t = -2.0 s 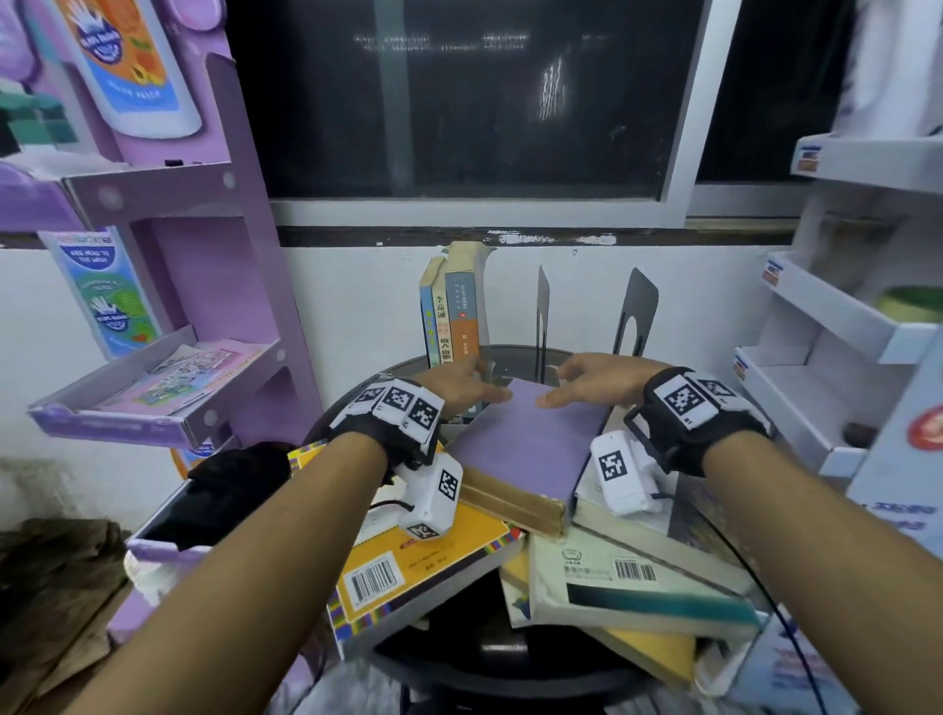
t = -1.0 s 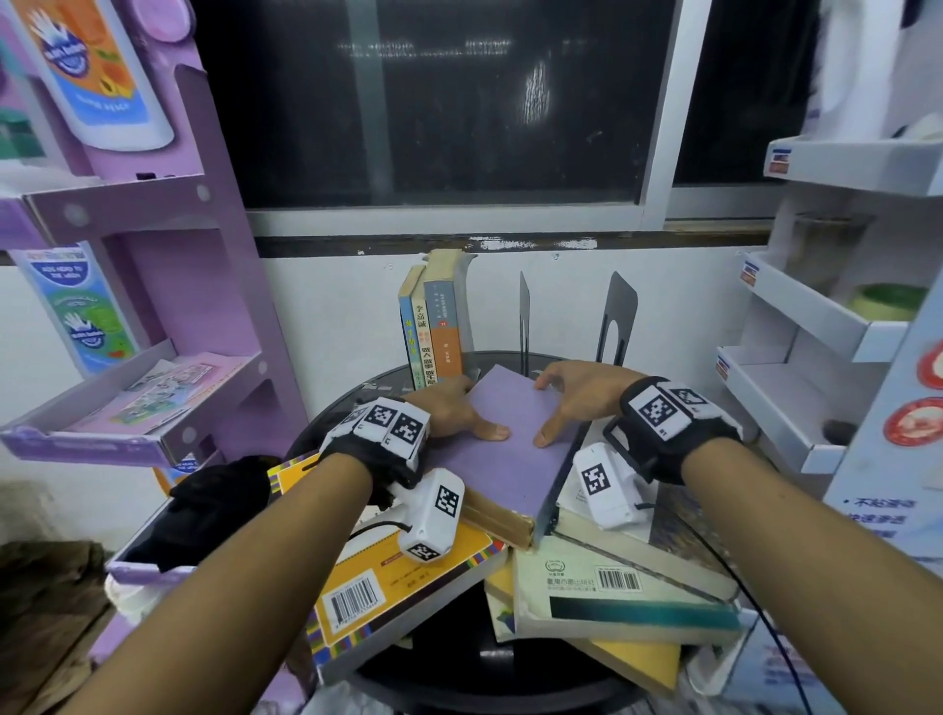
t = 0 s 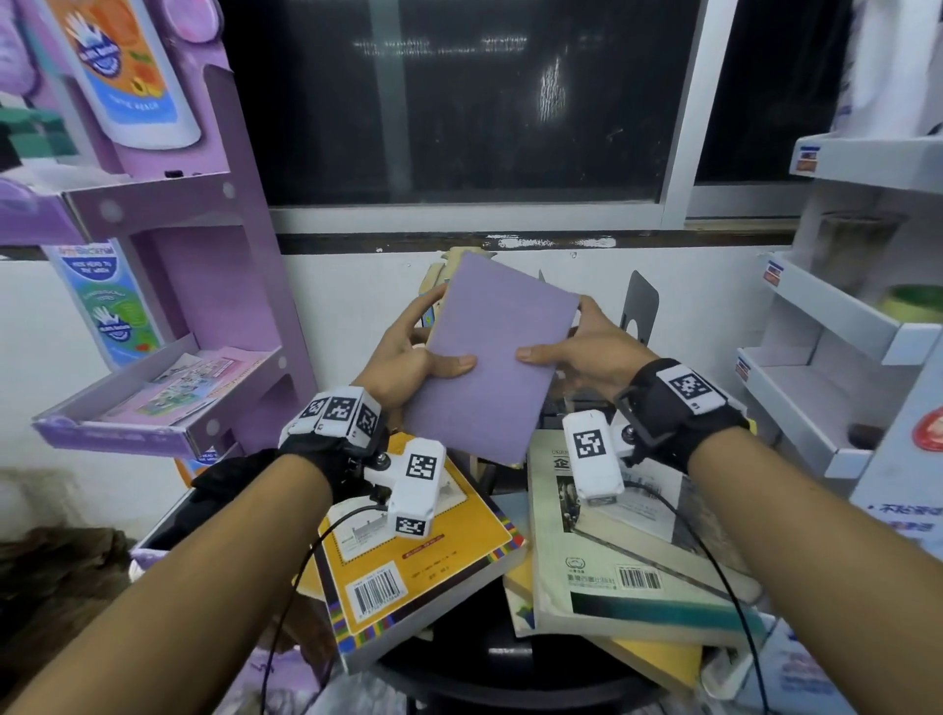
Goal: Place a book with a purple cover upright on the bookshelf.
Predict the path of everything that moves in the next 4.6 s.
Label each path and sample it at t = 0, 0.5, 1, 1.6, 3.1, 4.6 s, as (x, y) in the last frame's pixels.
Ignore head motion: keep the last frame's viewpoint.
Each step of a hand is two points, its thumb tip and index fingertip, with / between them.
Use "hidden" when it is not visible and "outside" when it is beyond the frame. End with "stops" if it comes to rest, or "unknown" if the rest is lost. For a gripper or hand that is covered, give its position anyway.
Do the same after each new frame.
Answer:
purple book with blue spine: (491, 358) (432, 392) (418, 404) (420, 407) (513, 317) (486, 339)
left hand: (472, 363)/(455, 287) (418, 397)/(384, 318) (405, 368)/(384, 333) (402, 352)/(404, 325) (477, 296)/(466, 267) (483, 303)/(464, 267)
right hand: (518, 355)/(543, 307) (453, 386)/(484, 292) (438, 398)/(469, 308) (428, 363)/(432, 312) (511, 287)/(531, 278) (471, 353)/(482, 293)

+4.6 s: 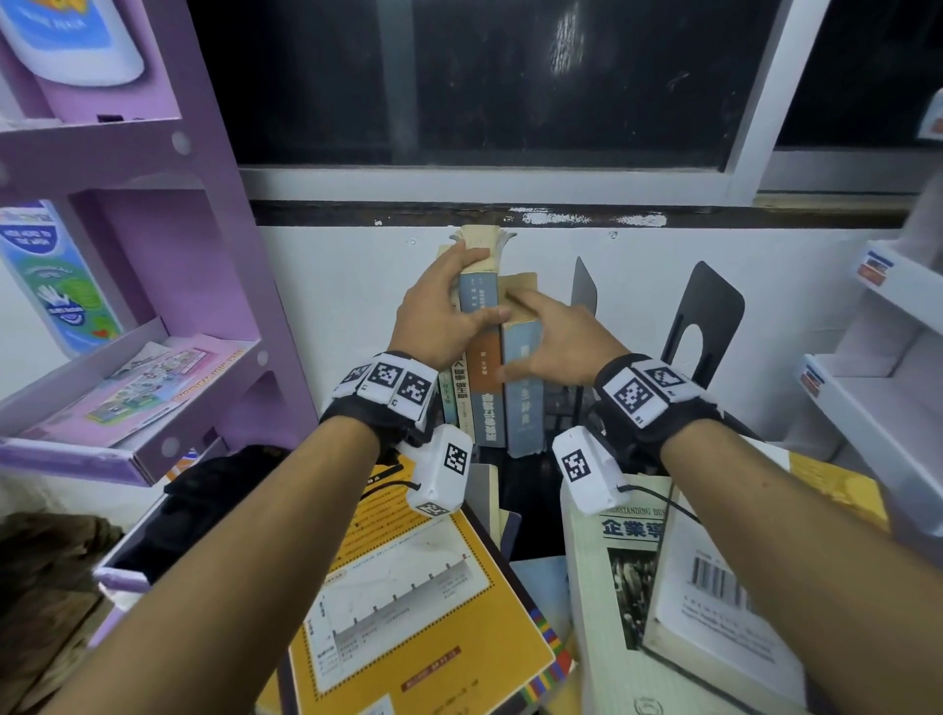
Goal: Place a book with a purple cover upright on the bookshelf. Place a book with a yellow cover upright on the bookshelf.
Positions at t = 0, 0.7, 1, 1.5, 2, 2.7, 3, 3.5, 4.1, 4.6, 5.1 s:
purple book with blue spine: (523, 369) (519, 365) (516, 366) (517, 368) (521, 369) (533, 378) (588, 416) stops
yellow and white book with painted cover: (744, 590) (744, 590) (744, 590) (744, 590) (744, 590) (744, 590) (744, 590) (744, 590) (744, 590) (763, 565) (756, 539)
left hand: (514, 308)/(488, 256) (513, 320)/(483, 255) (508, 314)/(477, 254) (508, 329)/(478, 254) (512, 333)/(482, 255) (504, 334)/(473, 261) (518, 343)/(484, 256) (664, 432)/(617, 348) (764, 510)/(671, 445) (752, 578)/(739, 515) (741, 572)/(710, 493)
right hand: (494, 372)/(509, 290) (496, 373)/(510, 289) (494, 369)/(513, 289) (495, 368)/(508, 287) (498, 366)/(515, 288) (516, 360)/(542, 291) (564, 379)/(583, 341) (668, 445)/(682, 429) (811, 516)/(846, 538) (799, 555)/(844, 497) (784, 536)/(835, 450)

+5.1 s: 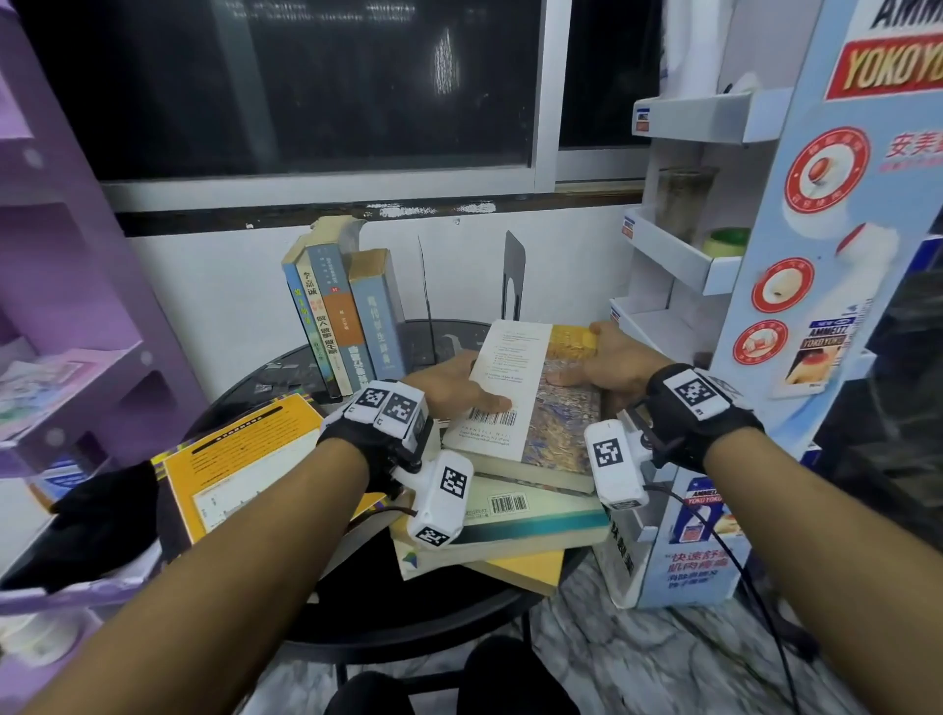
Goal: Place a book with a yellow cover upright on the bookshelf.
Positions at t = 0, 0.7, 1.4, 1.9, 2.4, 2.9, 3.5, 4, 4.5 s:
yellow and white book with painted cover: (530, 398) (479, 333) (453, 337) (440, 345) (438, 344) (431, 311) (429, 291) (435, 287) (415, 277)
left hand: (509, 410)/(499, 373) (451, 363)/(424, 264) (431, 283)/(417, 266) (408, 296)/(413, 282) (408, 289)/(412, 276) (364, 274)/(363, 237) (385, 292)/(393, 253) (362, 290)/(377, 269) (363, 289)/(382, 265)
right hand: (539, 387)/(582, 338) (489, 330)/(549, 228) (460, 312)/(505, 233) (423, 289)/(437, 234) (430, 285)/(433, 231) (414, 250)/(434, 204) (414, 233)/(436, 196) (422, 232)/(445, 195) (401, 215)/(425, 185)

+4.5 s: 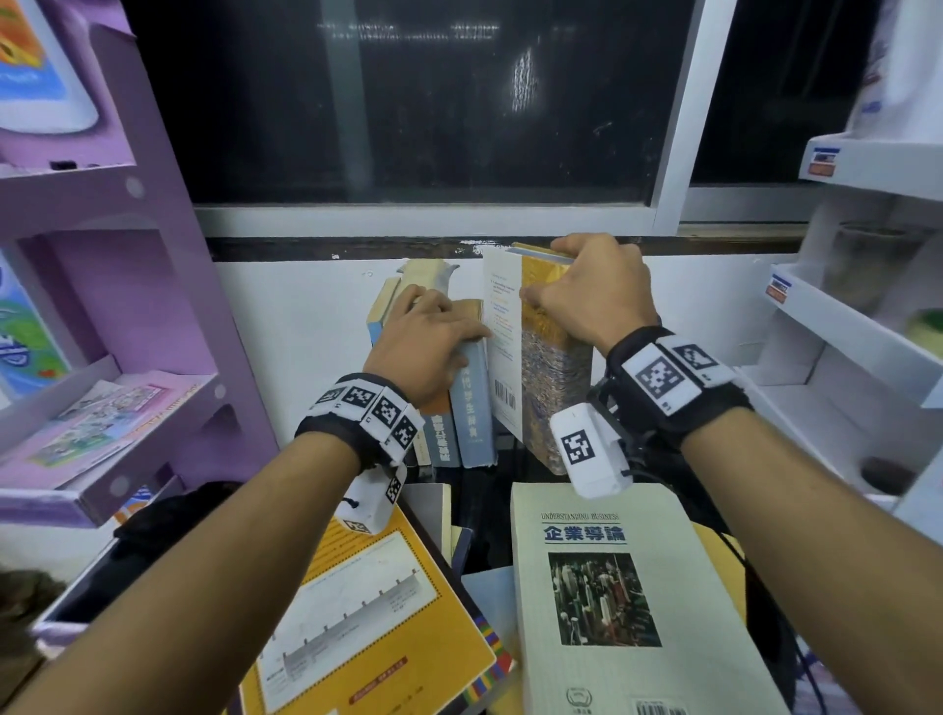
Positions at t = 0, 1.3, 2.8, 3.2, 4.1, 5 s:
yellow and white book with painted cover: (535, 358) (507, 355) (508, 387) (505, 384) (512, 376) (506, 375)
left hand: (461, 354)/(486, 328) (464, 359)/(487, 331) (464, 370)/(476, 329) (469, 373)/(475, 318) (458, 388)/(489, 328) (458, 383)/(479, 332)
right hand: (527, 280)/(555, 242) (507, 270)/(526, 256) (505, 406)/(481, 305) (498, 393)/(482, 299) (504, 380)/(493, 294) (503, 384)/(489, 299)

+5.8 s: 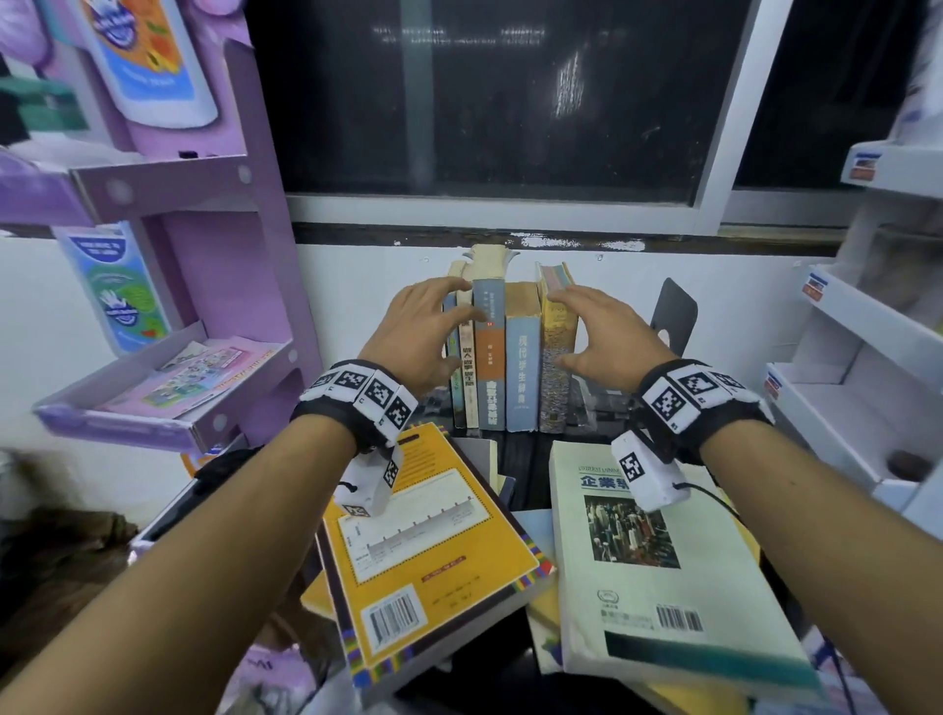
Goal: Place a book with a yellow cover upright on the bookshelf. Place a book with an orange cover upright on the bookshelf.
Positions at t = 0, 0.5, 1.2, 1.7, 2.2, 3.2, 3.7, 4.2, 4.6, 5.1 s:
yellow and white book with painted cover: (557, 351) (552, 372) stops
orange book with striped border: (424, 543) (424, 543) (416, 540) (412, 539) (409, 530) (407, 407) (407, 413) (412, 427) (468, 412) (631, 393)
left hand: (459, 363)/(480, 315) (414, 415)/(396, 373) (359, 485)/(328, 472) (354, 482)/(320, 449) (348, 467)/(338, 454) (351, 331)/(332, 280) (353, 315)/(350, 280) (360, 306)/(368, 290) (399, 277)/(411, 271) (511, 274)/(512, 267)
right hand: (557, 362)/(552, 292) (466, 437)/(482, 392) (445, 518)/(473, 496) (445, 528)/(465, 498) (448, 521)/(459, 480) (446, 390)/(465, 339) (436, 354)/(432, 291) (426, 350)/(414, 281) (479, 324)/(472, 257) (636, 286)/(641, 217)

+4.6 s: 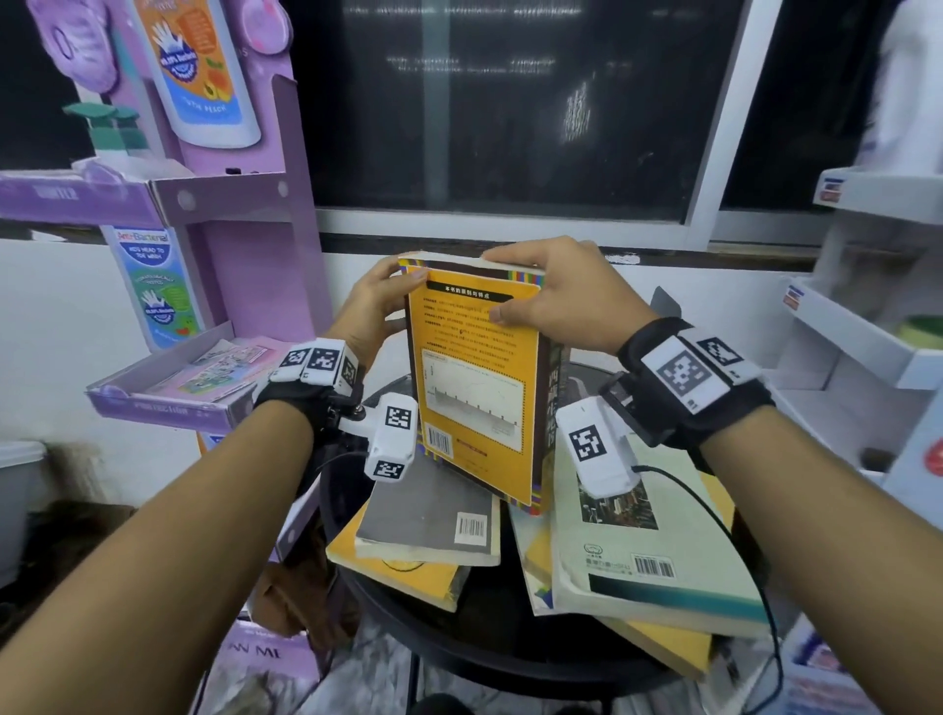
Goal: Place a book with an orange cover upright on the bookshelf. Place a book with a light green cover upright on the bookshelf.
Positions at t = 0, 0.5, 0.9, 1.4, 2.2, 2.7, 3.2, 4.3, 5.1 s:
orange book with striped border: (479, 377) (607, 364) (656, 350) (627, 333) (591, 331) (583, 339) stops
left hand: (425, 269)/(433, 266) (517, 271)/(518, 266) (581, 287)/(575, 274) (585, 296)/(573, 275) (582, 303)/(574, 278) (582, 328)/(572, 283) (579, 330)/(572, 283) (579, 332)/(570, 278) (588, 410)/(564, 351)
right hand: (489, 304)/(484, 253) (616, 276)/(622, 222) (668, 263)/(686, 219) (644, 260)/(653, 247) (589, 270)/(601, 259) (572, 265)/(580, 256) (581, 315)/(577, 261) (588, 321)/(603, 268) (600, 425)/(608, 397)

